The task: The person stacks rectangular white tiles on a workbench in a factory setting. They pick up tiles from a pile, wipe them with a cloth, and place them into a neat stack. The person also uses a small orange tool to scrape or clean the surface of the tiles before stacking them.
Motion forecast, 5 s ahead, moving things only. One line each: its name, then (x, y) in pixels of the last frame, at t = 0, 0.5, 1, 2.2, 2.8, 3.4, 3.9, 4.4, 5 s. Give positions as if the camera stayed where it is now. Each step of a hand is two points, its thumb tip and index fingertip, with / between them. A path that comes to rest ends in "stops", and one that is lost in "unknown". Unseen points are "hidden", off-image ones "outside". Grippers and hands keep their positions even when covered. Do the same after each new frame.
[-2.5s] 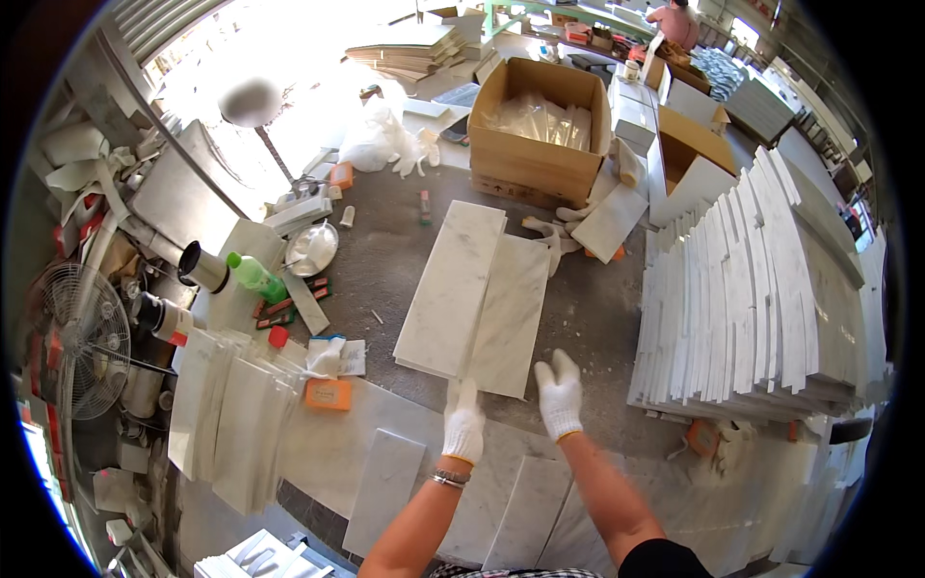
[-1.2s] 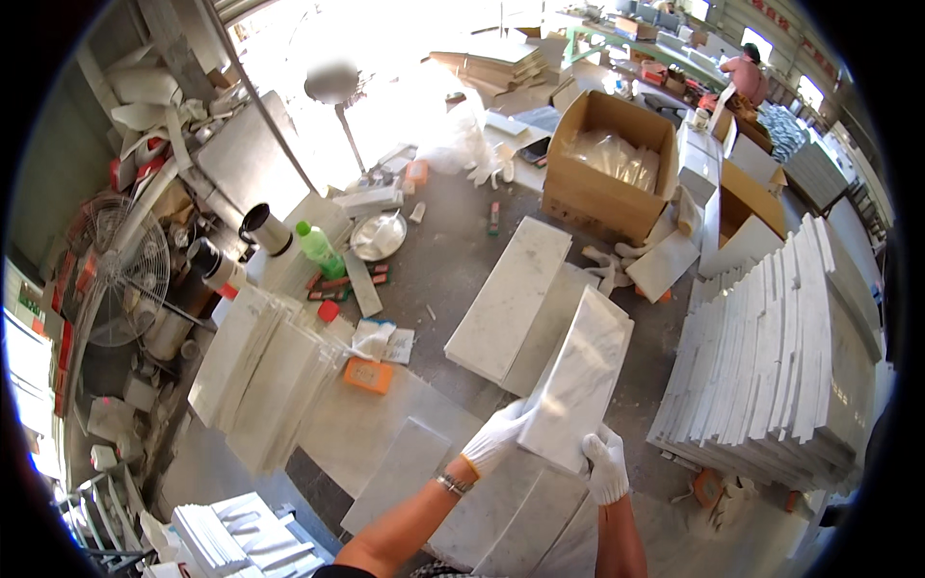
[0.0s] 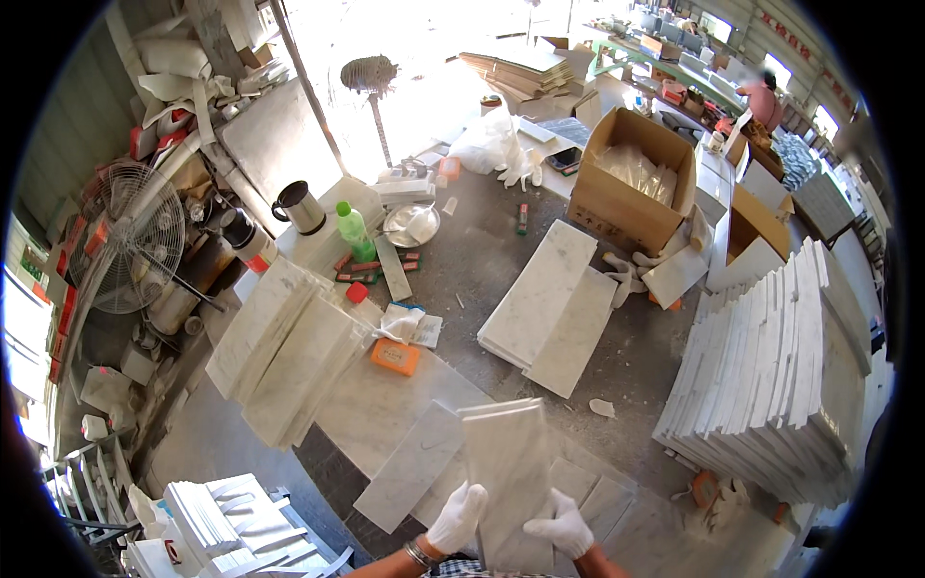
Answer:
white marble tiles: (509, 480) (474, 462) (440, 295) (489, 280) (496, 280) (489, 275) stops
white and blue plastic packet: (409, 327) (409, 327) (409, 327) (409, 327) (409, 327) (428, 325) (431, 333) (364, 302) (376, 310)
left hand: (489, 490)/(487, 479) (455, 465)/(467, 462) (440, 258)/(435, 275) (503, 248)/(484, 261) (501, 272)/(473, 263) (446, 343)/(436, 298) (443, 351)/(424, 328) (431, 331)/(420, 295) (451, 327)/(444, 321)
right hand: (525, 524)/(527, 490) (498, 505)/(505, 475) (577, 414)/(598, 400) (577, 417)/(606, 393) (577, 415)/(604, 394) (579, 413)/(606, 393) (579, 414)/(607, 390) (576, 416)/(599, 398) (578, 413)/(600, 400)

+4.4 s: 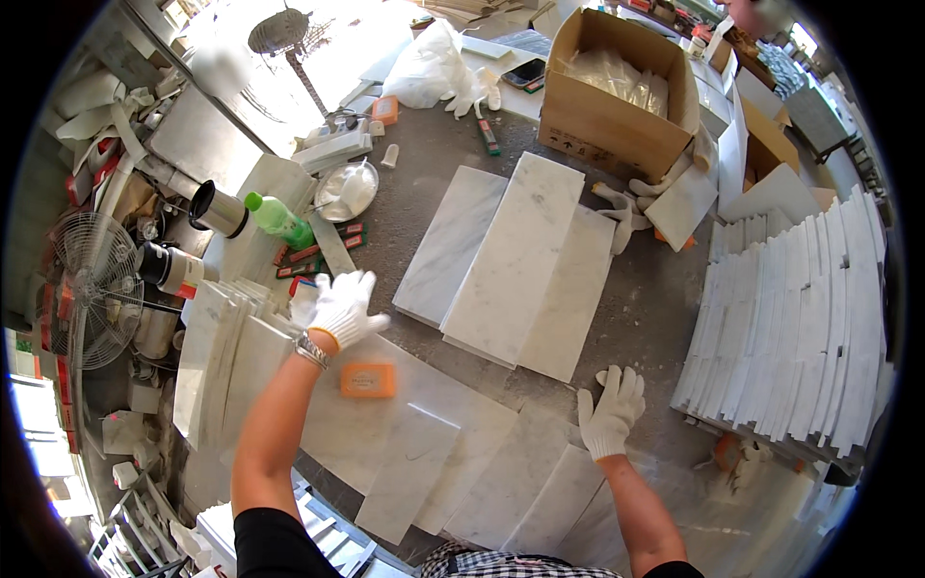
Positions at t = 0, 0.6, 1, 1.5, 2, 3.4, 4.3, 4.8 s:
white marble tiles: (571, 293) (571, 293) (571, 293) (590, 294) (584, 370) (456, 237) stops
white marble tiles: hidden hidden hidden (547, 323) (547, 323) (547, 323) (573, 283) (594, 279)
left hand: (389, 323)/(368, 280) (407, 322)/(400, 310) (528, 361)/(507, 341) (557, 390)/(544, 364) (567, 397)/(567, 380) (447, 227)/(427, 225) (539, 359)/(524, 335) (558, 359)/(550, 344)
right hand: (581, 393)/(607, 371) (583, 392)/(608, 373) (551, 366)/(580, 344) (593, 339)/(585, 338) (589, 465)/(589, 428) (531, 431)/(568, 393) (539, 343)/(579, 333) (586, 326)/(590, 318)

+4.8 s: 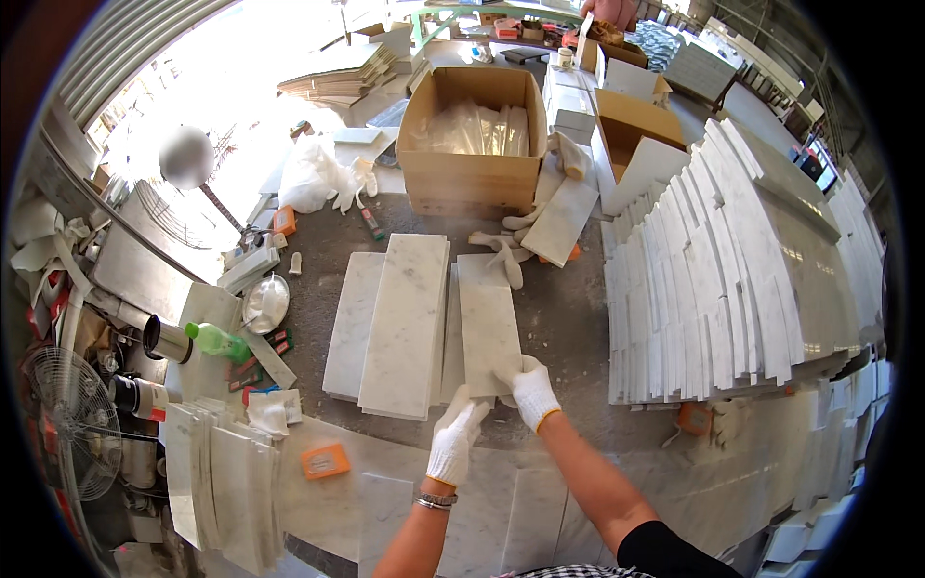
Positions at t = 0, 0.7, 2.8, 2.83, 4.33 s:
white marble tiles: (488, 321) (362, 363) (353, 323) (353, 323) hidden
white marble tiles: (452, 332) (452, 332) (499, 345) (498, 344) (337, 323)
left hand: (471, 400)/(467, 389) (349, 416)/(342, 403) (464, 427)/(454, 418) (469, 431)/(450, 418) (336, 269)/(337, 297)
right hand: (493, 364)/(498, 355) (511, 434)/(511, 415) (508, 280)/(530, 273) (511, 283)/(531, 272) (511, 444)/(537, 398)

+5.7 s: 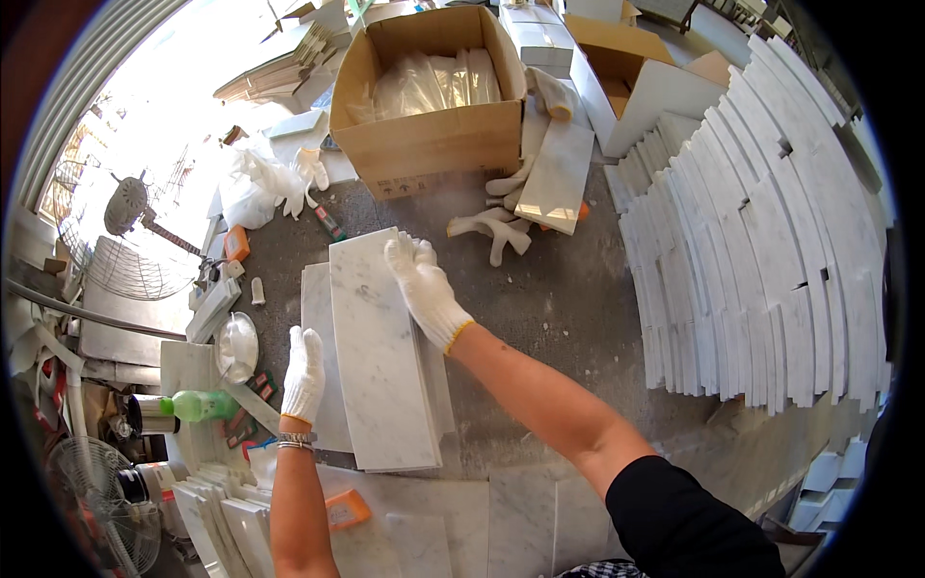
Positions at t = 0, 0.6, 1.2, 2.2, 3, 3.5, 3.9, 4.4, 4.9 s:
left hand: (312, 312)/(295, 305) (316, 356)/(309, 340) (310, 455)/(289, 435) (318, 442)/(323, 434) (365, 462)/(360, 447) (386, 461)/(390, 449) (422, 456)/(412, 440) (403, 455)/(388, 441) (353, 461)/(342, 445)
right hand: (387, 246)/(411, 241) (418, 403)/(438, 359) (482, 431)/(481, 434) (456, 431)/(461, 443) (447, 427)/(458, 444) (445, 429)/(457, 444) (453, 429)/(465, 443) (454, 434)/(450, 446) (419, 440)/(419, 451)

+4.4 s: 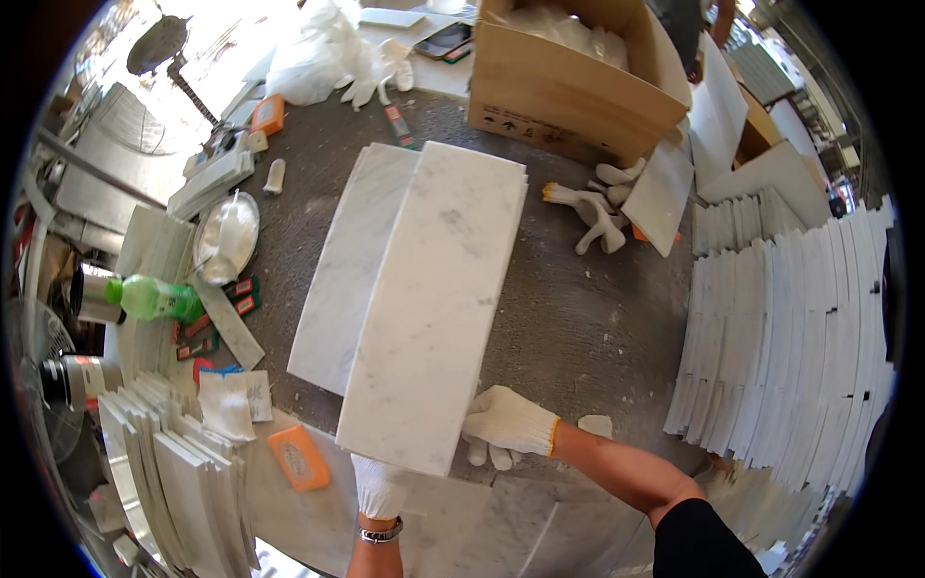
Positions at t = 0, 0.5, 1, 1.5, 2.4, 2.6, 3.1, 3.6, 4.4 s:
white work glove with yellow cuff: (590, 214) (590, 214) (590, 214) (590, 214) (590, 214) (590, 214) (558, 161) (568, 158) (568, 158)
small white scrap: (596, 426) (596, 426) (596, 426) (596, 426) (596, 426) (596, 426) (596, 426) (567, 430) (517, 433)
left hand: (396, 431)/(379, 407) (331, 421)/(319, 396) (312, 441)/(317, 430) (327, 229)/(323, 217) (308, 262)/(323, 275) (313, 261)/(322, 274) (324, 265)/(316, 256) (337, 256)/(306, 238) outside
right hand: (473, 426)/(458, 435) (430, 422)/(420, 432) (434, 425)/(432, 436) (535, 236)/(524, 233) (498, 202)/(478, 224) (501, 205)/(481, 226) (572, 175)/(568, 165) (584, 380)/(608, 341) (531, 466)/(518, 436)

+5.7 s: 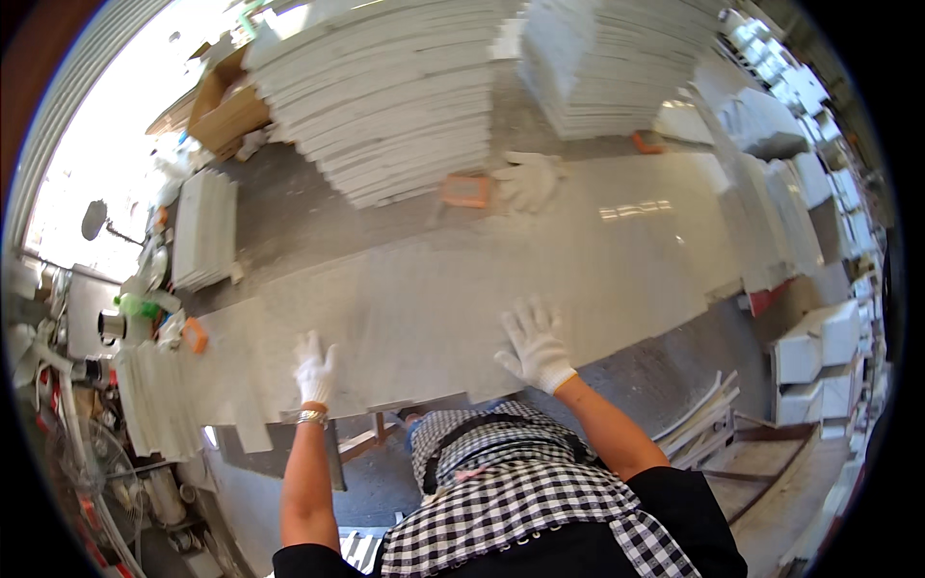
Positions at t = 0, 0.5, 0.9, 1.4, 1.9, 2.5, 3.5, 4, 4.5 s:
left hand: (347, 327)/(311, 305) (509, 404)/(466, 337) (513, 387)/(481, 326) (493, 384)/(457, 322) (431, 278)/(400, 232) (424, 248)/(397, 215) (365, 250)/(341, 221) (296, 279)/(260, 273) (331, 317)/(289, 307)
right hand: (500, 345)/(514, 300) (663, 280)/(692, 269) (664, 268)/(697, 267) (653, 288)/(682, 283) (541, 295)/(561, 258) (545, 298)/(565, 263) stops

